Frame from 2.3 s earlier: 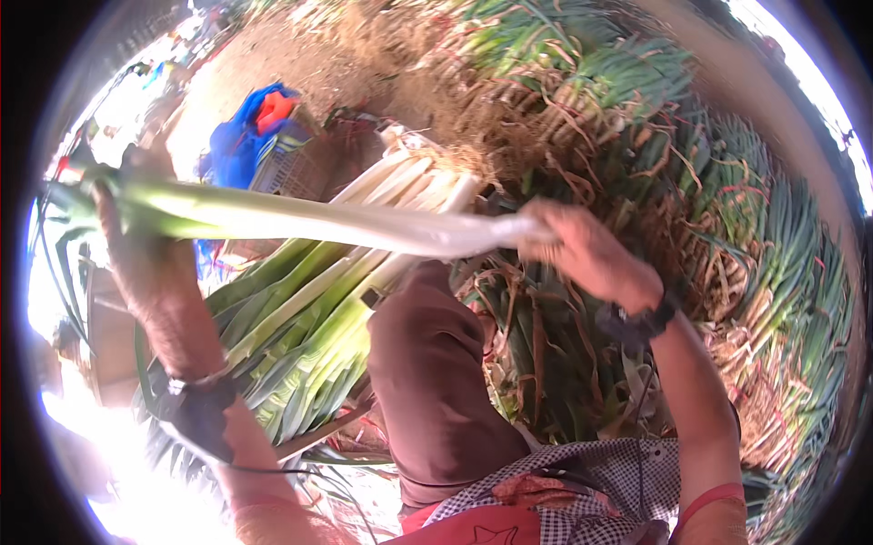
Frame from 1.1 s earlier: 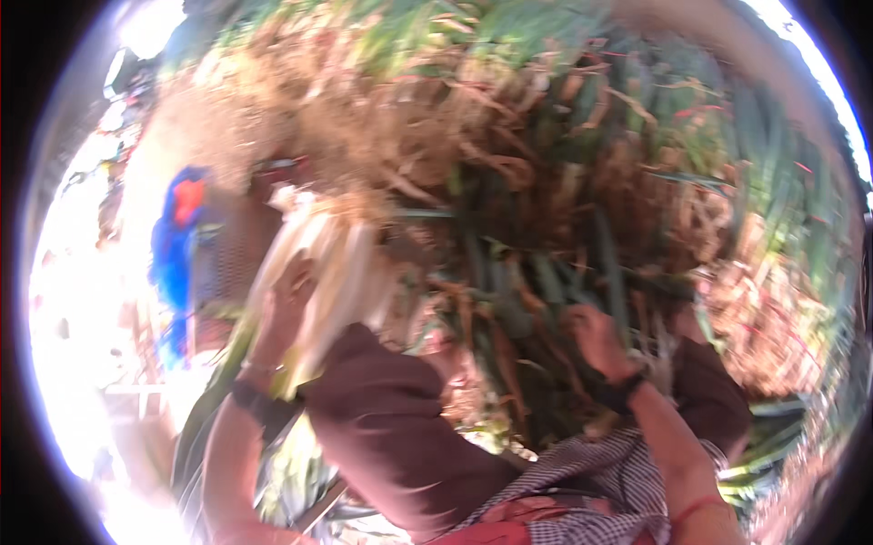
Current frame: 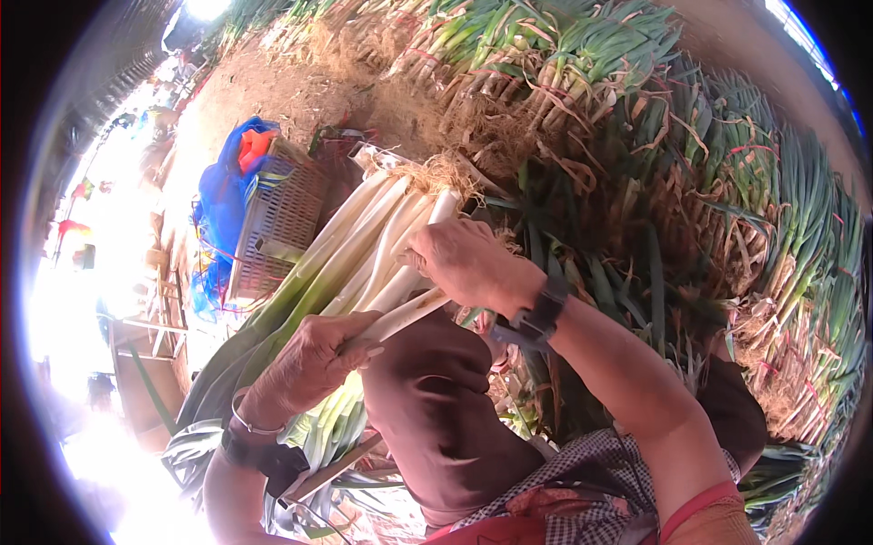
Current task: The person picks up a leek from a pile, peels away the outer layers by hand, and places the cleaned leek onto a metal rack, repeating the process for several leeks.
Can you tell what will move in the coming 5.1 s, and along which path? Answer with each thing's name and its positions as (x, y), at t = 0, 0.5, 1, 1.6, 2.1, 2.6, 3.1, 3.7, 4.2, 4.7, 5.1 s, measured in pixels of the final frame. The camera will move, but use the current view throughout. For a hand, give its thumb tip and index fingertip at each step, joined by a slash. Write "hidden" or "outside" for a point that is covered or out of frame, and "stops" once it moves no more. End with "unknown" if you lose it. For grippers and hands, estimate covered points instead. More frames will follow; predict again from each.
slender white leek with roots: (375, 331) (384, 353) (386, 372) (383, 376) (386, 376) (386, 376) (317, 278) hidden hidden hidden hidden
large leek with fanned green leaves: hidden hidden hidden hidden hidden hidden hidden hidden (685, 184) (690, 171) (684, 222)
left hand: (381, 349)/(378, 336) (383, 370)/(388, 345) (382, 383)/(389, 357) (382, 386)/(391, 360) (383, 386)/(394, 359) (379, 390)/(391, 359) (312, 296)/(311, 275) (374, 207)/(375, 191) (619, 264)/(602, 269) (623, 253)/(611, 258) (665, 273)/(656, 272)
right hand: (409, 256)/(426, 251) (466, 318)/(462, 302) (465, 353)/(461, 339) (457, 354)/(463, 348) (452, 361)/(450, 344) (545, 279)/(537, 268) (559, 318)/(564, 311) (598, 333)/(602, 330) (665, 243)/(664, 243) (695, 202)/(677, 203) (666, 269)/(655, 275)

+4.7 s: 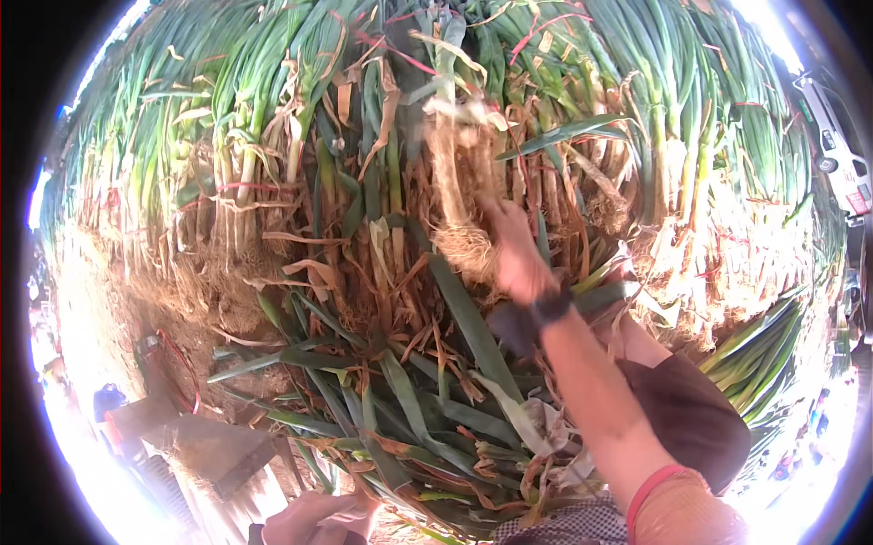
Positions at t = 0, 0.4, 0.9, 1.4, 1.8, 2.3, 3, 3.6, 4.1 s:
large leek with fanned green leaves: (450, 143) (473, 255) (487, 244) (512, 430) (567, 463) (542, 538) (350, 530) outside outside
long leek with a dry-tipped leaf: hidden (479, 254) hidden hidden hidden (475, 211) stops
left hand: (341, 519)/(346, 498) (408, 528)/(410, 498) (440, 540)/(451, 504) (470, 431)/(477, 425) (485, 403)/(499, 381) (525, 508)/(537, 490) outside unknown
right hand: (481, 195)/(456, 210) (480, 348)/(472, 355) (441, 392)/(455, 376) (495, 521)/(477, 510) outside/(513, 539) outside outside (504, 466)/(501, 454) outside

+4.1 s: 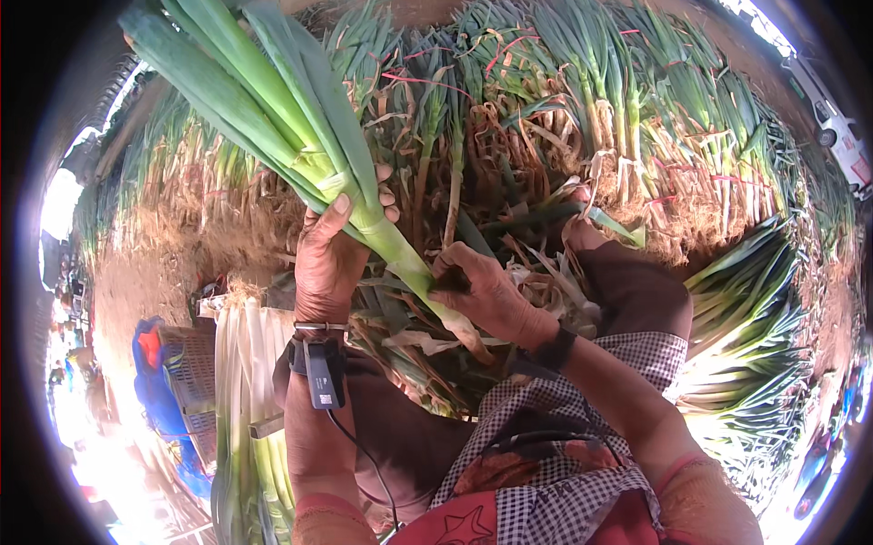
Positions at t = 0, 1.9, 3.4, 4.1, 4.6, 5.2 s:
large leek with fanned green leaves: (382, 234) (301, 218) (308, 262) (296, 271) (282, 277) (285, 297)
left hand: (343, 195)/(356, 157) (242, 175)/(285, 144) (223, 199)/(272, 180) (203, 210)/(220, 197) (169, 242)/(182, 226) (155, 263)/(172, 239)
right hand: (434, 298)/(443, 270) (404, 328)/(398, 319) (366, 297)/(370, 273) (414, 341)/(387, 335) (554, 332)/(546, 324) (547, 343)/(549, 341)

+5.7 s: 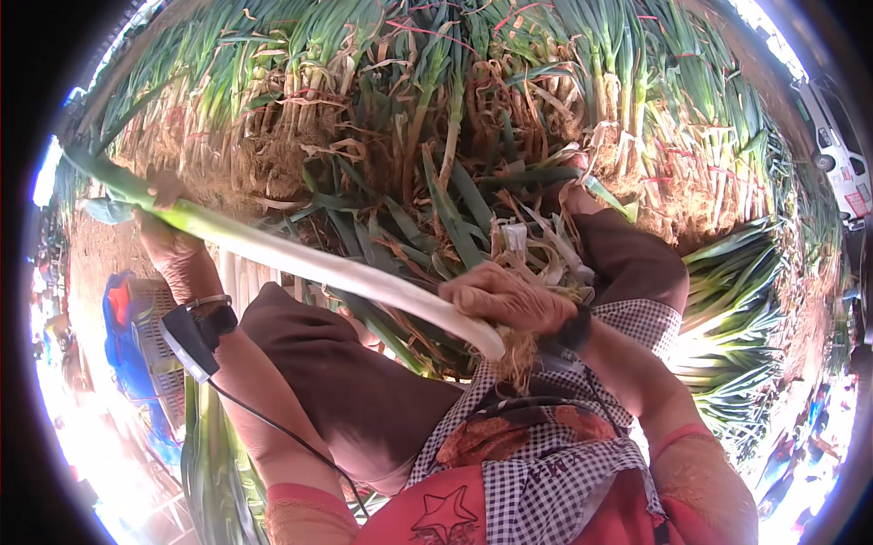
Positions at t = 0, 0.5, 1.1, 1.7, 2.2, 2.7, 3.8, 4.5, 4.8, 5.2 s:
large leek with fanned green leaves: (266, 249) (277, 238) (764, 259) (715, 289) hidden hidden hidden hidden hidden hidden
long leek with a dry-tipped leaf: (456, 112) (456, 112) (456, 112) (439, 127) (500, 187) (476, 120) (386, 142) (350, 151) (303, 130) (320, 149)
left hand: (136, 190)/(147, 183) (125, 204)/(144, 187) (426, 171)/(421, 169) (424, 206)/(428, 212) (548, 327)/(541, 315) (460, 128)/(456, 123) (369, 117)/(370, 101) (329, 104)/(389, 101) (230, 67)/(315, 41) (237, 96)/(292, 64)
right hand: (450, 306)/(459, 323) (509, 289)/(507, 257) (748, 275)/(741, 276) (704, 299)/(705, 297) (500, 181)/(489, 189) (474, 197)/(486, 188) (454, 200)/(440, 163) (458, 264)/(451, 239) (496, 310)/(489, 294) (407, 243)/(412, 211)

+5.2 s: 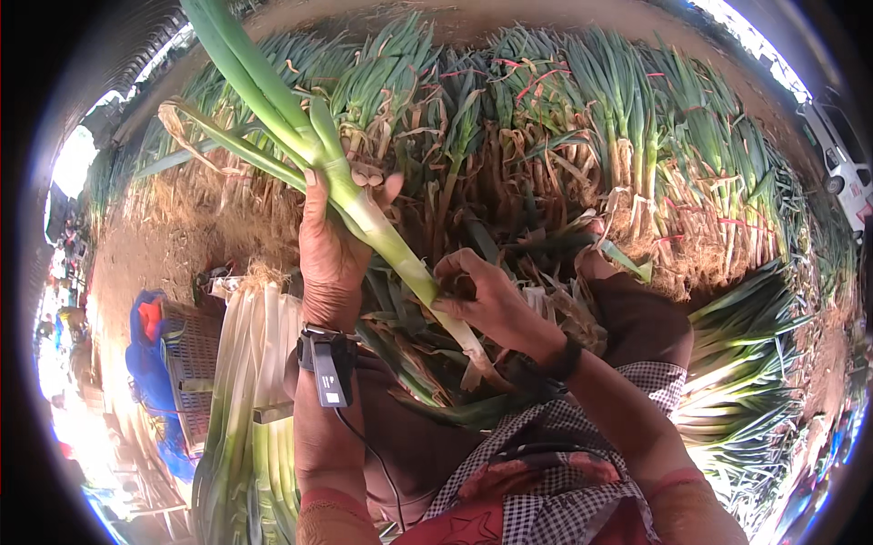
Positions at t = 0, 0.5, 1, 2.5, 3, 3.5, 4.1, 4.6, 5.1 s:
long leek with a dry-tipped leaf: (366, 218) (350, 220) (373, 195) (416, 192) (411, 190) (422, 182) (488, 166) (416, 176) (457, 162)
left hand: (305, 170)/(349, 146) (290, 177)/(323, 158) (361, 200)/(387, 173) (383, 200)/(406, 166) (399, 205)/(382, 200) (436, 213)/(418, 213) (442, 192)/(442, 170) (452, 171)/(455, 178) (489, 160)/(480, 157)
right hand: (439, 306)/(444, 279) (441, 361)/(439, 356) (486, 292)/(488, 285) (490, 352)/(489, 381) (497, 360)/(490, 395) (476, 337)/(475, 362) (496, 302)/(496, 301) (477, 332)/(480, 325) (474, 319)/(476, 318)

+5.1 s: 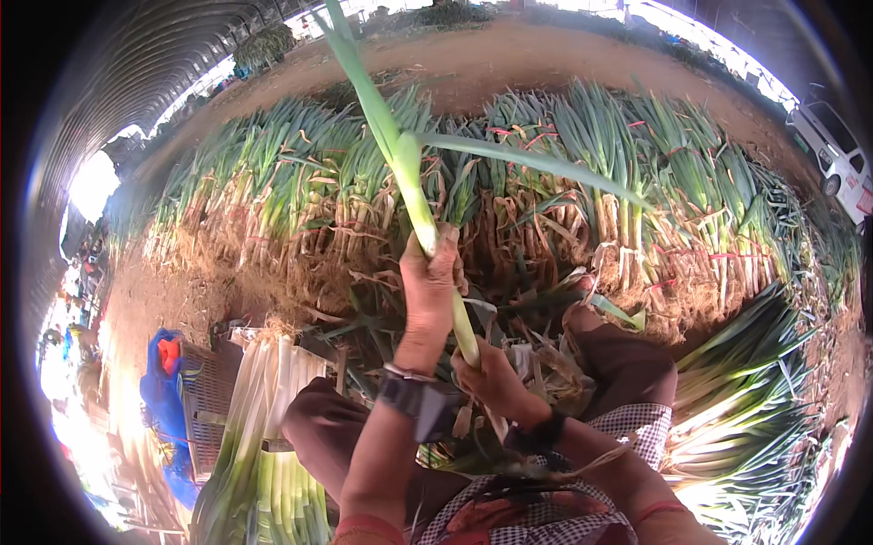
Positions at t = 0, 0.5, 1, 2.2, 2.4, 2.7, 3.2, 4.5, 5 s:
long leek with a dry-tipped leaf: (428, 238) (444, 237) (476, 256) (337, 289) (329, 296) (343, 286) (355, 294) (345, 322) (355, 332)
left hand: (449, 237)/(445, 234) (445, 248)/(436, 250) (492, 383)/(484, 375) (289, 232)/(298, 229) (272, 241)/(288, 234) (297, 245)/(327, 233) (313, 251)/(338, 244) (301, 245)/(313, 249) (327, 290)/(321, 269)
right hand: (451, 369)/(454, 369) (468, 354)/(475, 351) (478, 367)/(475, 354) (492, 433)/(488, 425) (518, 451)/(519, 446) (412, 339)/(408, 323) (397, 326)/(393, 316) (440, 422)/(455, 425) (491, 473)/(504, 476)

